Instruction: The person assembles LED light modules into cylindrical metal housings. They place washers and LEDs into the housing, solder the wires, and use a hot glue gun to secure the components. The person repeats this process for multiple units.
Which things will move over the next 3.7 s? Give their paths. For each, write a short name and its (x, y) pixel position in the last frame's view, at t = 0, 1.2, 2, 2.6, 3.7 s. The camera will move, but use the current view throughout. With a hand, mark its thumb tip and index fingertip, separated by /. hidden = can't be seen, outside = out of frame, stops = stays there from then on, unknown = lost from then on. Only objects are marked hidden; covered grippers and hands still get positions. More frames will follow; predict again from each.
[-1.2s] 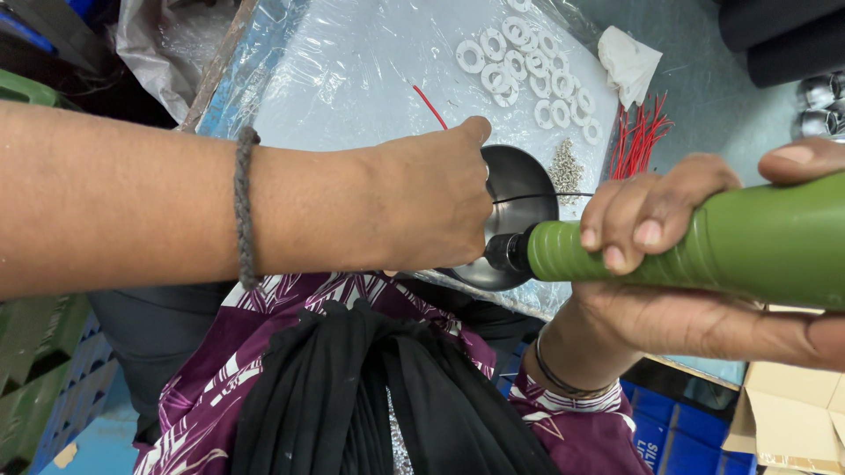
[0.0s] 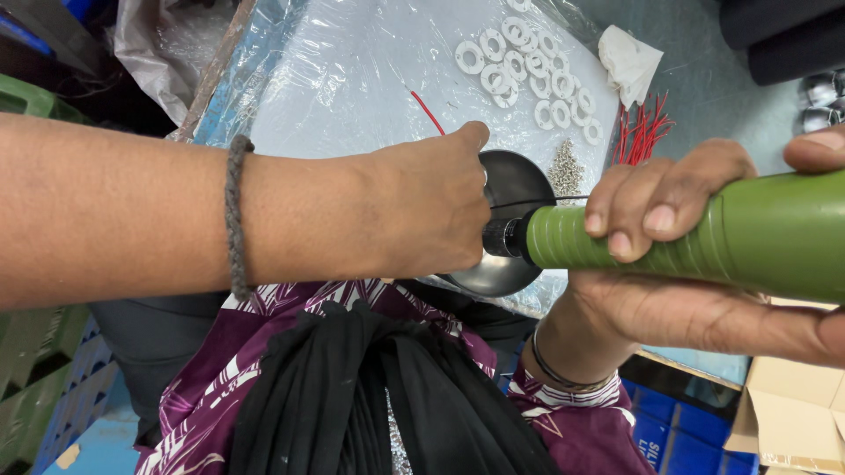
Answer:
green electric screwdriver: (706, 235) (688, 245) (712, 244) (756, 167) (746, 166)
round metal housing with wired LED: (492, 220) (491, 221) (484, 217) (471, 216) (464, 208)
left hand: (418, 255)/(402, 235) (417, 257)/(405, 235) (393, 281)/(392, 227) (407, 253)/(427, 240) (387, 230)/(384, 225)
right hand: outside/(744, 192) (844, 395)/(693, 208) outside/(834, 165) (771, 194)/(734, 134) (762, 193)/(726, 134)

